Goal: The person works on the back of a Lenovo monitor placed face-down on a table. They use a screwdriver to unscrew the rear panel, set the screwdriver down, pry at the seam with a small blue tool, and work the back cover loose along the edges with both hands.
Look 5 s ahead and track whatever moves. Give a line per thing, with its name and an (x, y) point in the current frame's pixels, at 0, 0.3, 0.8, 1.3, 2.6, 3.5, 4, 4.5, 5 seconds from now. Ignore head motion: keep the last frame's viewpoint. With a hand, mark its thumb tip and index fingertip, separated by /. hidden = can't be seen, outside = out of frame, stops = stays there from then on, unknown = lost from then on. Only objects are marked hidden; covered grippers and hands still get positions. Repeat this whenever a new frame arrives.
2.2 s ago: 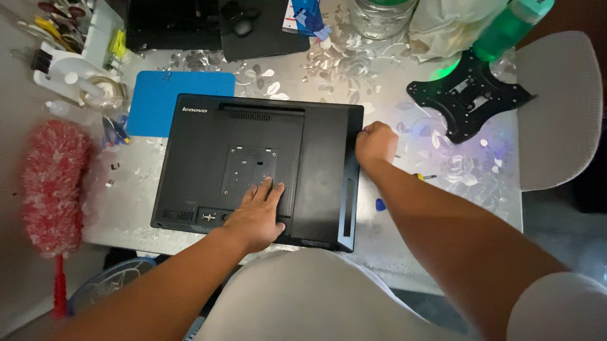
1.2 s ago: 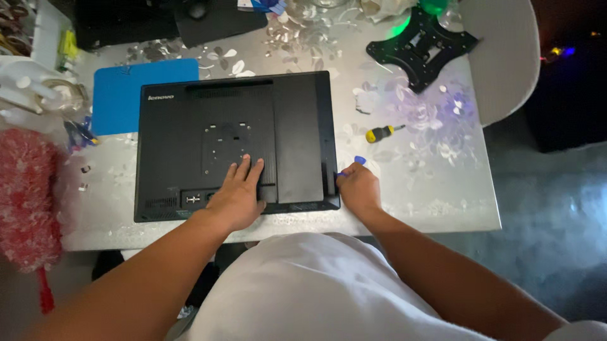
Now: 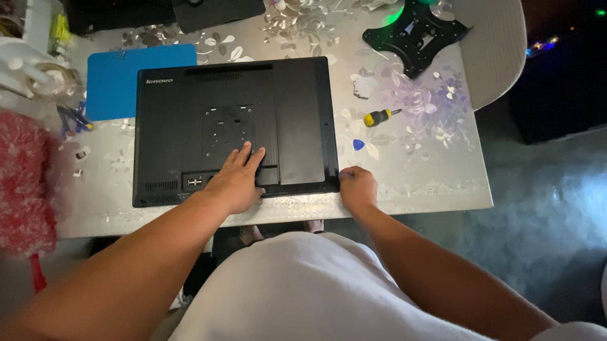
blue plastic pry pick: (342, 174) (340, 169) (337, 157) hidden (339, 173) (339, 173) (344, 166) (350, 150) (355, 148)
left hand: (260, 196)/(261, 149) (259, 195)/(260, 150) (258, 195)/(261, 148) (258, 195)/(261, 148) (260, 196)/(261, 149) (259, 193)/(259, 147) (260, 193)/(256, 154) (245, 184)/(239, 173) (244, 185)/(240, 176)
right hand: (343, 174)/(342, 173) (340, 172)/(341, 168) (342, 157)/(340, 159) (341, 150)/(340, 153) (341, 175)/(340, 175) (339, 176)/(338, 176) (342, 168)/(343, 164) (342, 152)/(345, 147) (348, 149)/(345, 147)

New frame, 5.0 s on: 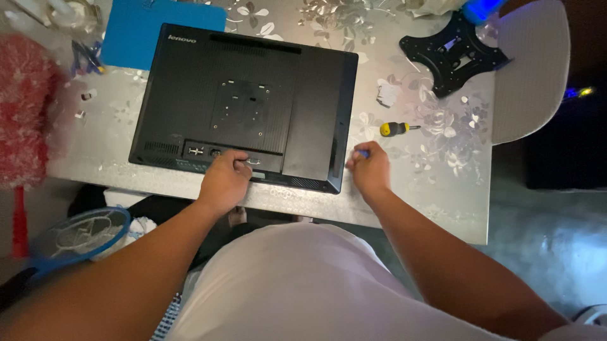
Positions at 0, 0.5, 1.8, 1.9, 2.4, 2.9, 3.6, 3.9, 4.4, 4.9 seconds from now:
black Lenovo monitor: (247, 107) (247, 107) (247, 107) (247, 107) (247, 107) (247, 107) (245, 121) (242, 131) (243, 128) (241, 124)
blue plastic pry pick: (363, 153) (284, 149) (259, 138) (265, 137) (297, 124) (296, 113) (324, 87) (328, 84) (331, 82) (369, 85)
left hand: (244, 165)/(243, 156) (275, 154)/(275, 145) (255, 140)/(255, 139) (260, 137)/(262, 135) (294, 123)/(298, 125) (292, 116)/(295, 112) (267, 74)/(271, 57) (270, 72)/(279, 61) (272, 74)/(276, 69) (272, 75)/(276, 66)
right hand: (356, 153)/(353, 151) (288, 147)/(288, 141) (263, 146)/(268, 140) (269, 137)/(274, 129) (303, 123)/(305, 117) (298, 116)/(298, 112) (325, 89)/(325, 90) (328, 85)/(330, 86) (331, 83)/(334, 84) (367, 79)/(370, 82)

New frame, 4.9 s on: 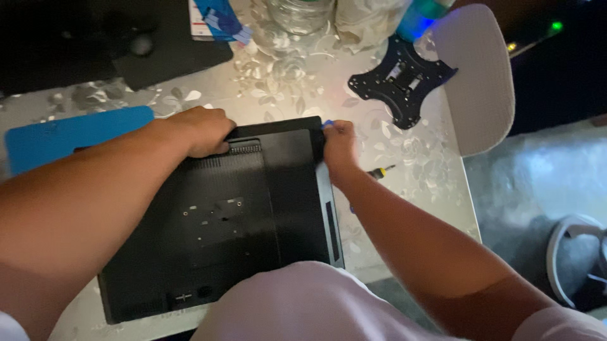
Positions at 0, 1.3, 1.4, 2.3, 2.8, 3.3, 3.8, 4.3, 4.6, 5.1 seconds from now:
black Lenovo monitor: (213, 218) (181, 238) (166, 241) (152, 226) (133, 240) (131, 242) (133, 241) (133, 241) (133, 249) (134, 247)
blue plastic pry pick: (328, 125) (385, 109) (386, 109) (307, 153) (275, 148) hidden hidden hidden hidden (367, 127)
left hand: (226, 152)/(226, 137) (213, 209)/(206, 130) (206, 208)/(204, 131) (207, 177)/(242, 128) (213, 183)/(247, 140) (214, 188)/(240, 141) (214, 189)/(230, 148) (212, 188)/(233, 151) (226, 204)/(229, 146) (302, 156)/(276, 110)
right hand: (324, 121)/(328, 120) (382, 111)/(379, 104) (382, 115)/(379, 106) (320, 164)/(322, 163) (285, 159)/(281, 156) (274, 155)/(261, 155) (283, 153)/(277, 148) (278, 153)/(268, 154) (278, 154)/(275, 153) (365, 135)/(366, 128)

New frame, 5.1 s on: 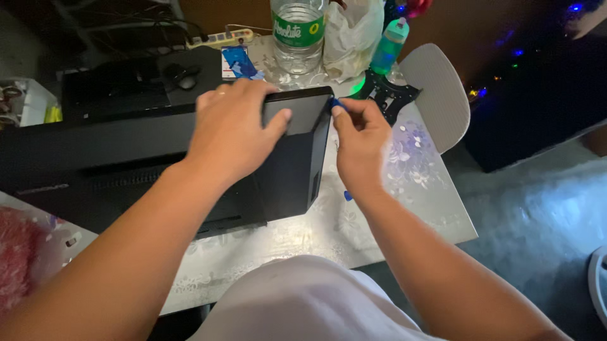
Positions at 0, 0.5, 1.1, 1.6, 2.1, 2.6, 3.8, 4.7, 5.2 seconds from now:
blue plastic pry pick: (337, 103) (327, 112) (326, 116) (327, 115) (333, 111) (327, 109) (321, 140) (327, 148) (319, 166)
left hand: (288, 117)/(271, 90) (319, 123)/(294, 87) (318, 128)/(290, 95) (319, 131)/(293, 94) (320, 140)/(296, 92) (317, 139)/(311, 97) (313, 133)/(313, 94) (311, 134)/(311, 95) (310, 138)/(312, 99)
right hand: (336, 108)/(337, 105) (329, 118)/(330, 115) (328, 122)/(330, 118) (330, 119)/(330, 116) (333, 115)/(332, 109) (330, 109)/(330, 105) (324, 142)/(323, 141) (328, 148)/(327, 147) (317, 168)/(320, 168)

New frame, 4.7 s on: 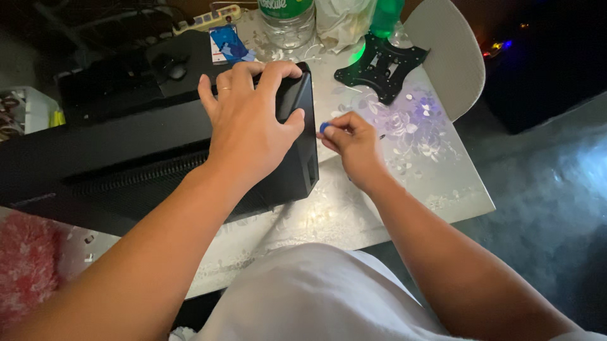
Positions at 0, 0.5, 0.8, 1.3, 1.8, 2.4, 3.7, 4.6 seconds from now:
blue plastic pry pick: (324, 128) (318, 148) (316, 146) (320, 143) (324, 119) (275, 85) hidden hidden
left hand: (299, 117)/(293, 74) (298, 121)/(294, 78) (301, 120)/(296, 77) (304, 131)/(299, 89) (289, 129)/(268, 88) (274, 118)/(246, 85) (230, 127)/(203, 87) (176, 132)/(141, 101)
right hand: (325, 128)/(325, 127) (315, 150)/(319, 150) (318, 148)/(322, 145) (322, 145)/(322, 140) (318, 125)/(321, 118) (286, 90)/(283, 85) (231, 104)/(225, 97) (197, 116)/(187, 105)

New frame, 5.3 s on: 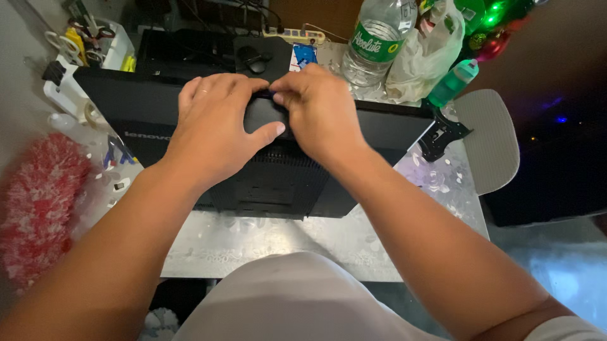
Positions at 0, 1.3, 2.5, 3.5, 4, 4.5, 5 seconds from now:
blue plastic pry pick: (272, 91) (287, 92) (232, 94) (236, 92) hidden hidden hidden
left hand: (276, 132)/(262, 84) (259, 119)/(254, 83) (231, 102)/(229, 92) (233, 98)/(229, 91) (207, 89)/(210, 81) (189, 93)/(191, 84) (197, 104)/(204, 93)
right hand: (280, 97)/(276, 87) (289, 100)/(295, 92) (239, 100)/(245, 93) (262, 99)/(260, 84) (272, 95)/(274, 84) stops

